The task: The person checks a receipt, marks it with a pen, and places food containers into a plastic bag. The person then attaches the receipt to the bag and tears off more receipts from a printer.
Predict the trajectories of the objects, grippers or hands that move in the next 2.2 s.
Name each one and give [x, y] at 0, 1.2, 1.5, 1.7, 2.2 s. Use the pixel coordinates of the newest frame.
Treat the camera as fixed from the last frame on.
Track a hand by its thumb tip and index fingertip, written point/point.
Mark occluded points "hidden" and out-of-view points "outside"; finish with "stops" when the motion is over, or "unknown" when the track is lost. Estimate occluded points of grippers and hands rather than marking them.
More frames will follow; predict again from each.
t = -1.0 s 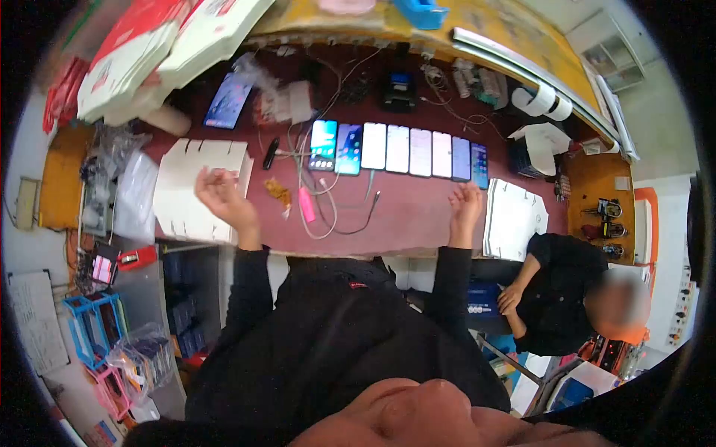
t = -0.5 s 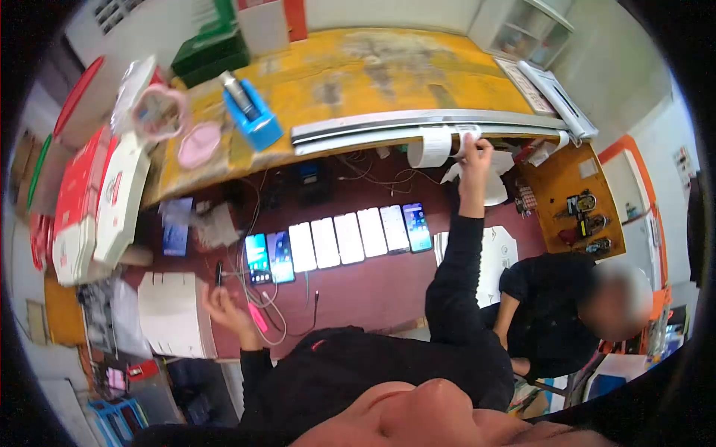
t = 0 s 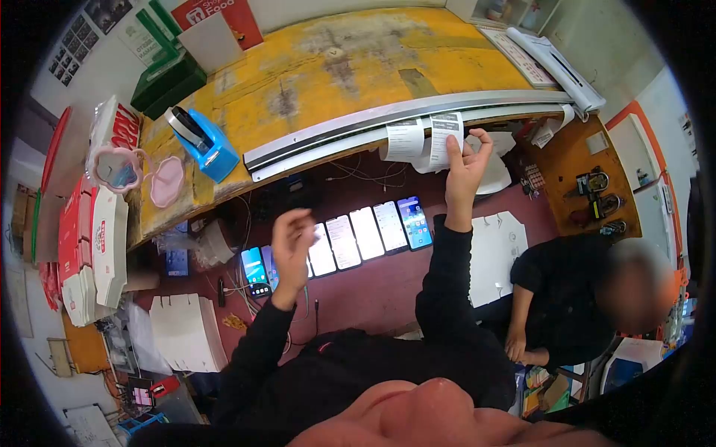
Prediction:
white printed receipt: [444, 139] [418, 157] [411, 158] [408, 159] outside
white printed receipt: [404, 141] [376, 177] [347, 176] [333, 172] [328, 169]
left hand: [311, 229]/[305, 212] [371, 192]/[359, 150] [347, 185]/[328, 150] [344, 181]/[323, 152] [327, 187]/[309, 159]
right hand: [454, 138]/[471, 130] [434, 150]/[436, 129] [428, 146]/[426, 130] [418, 141]/[408, 128] outside

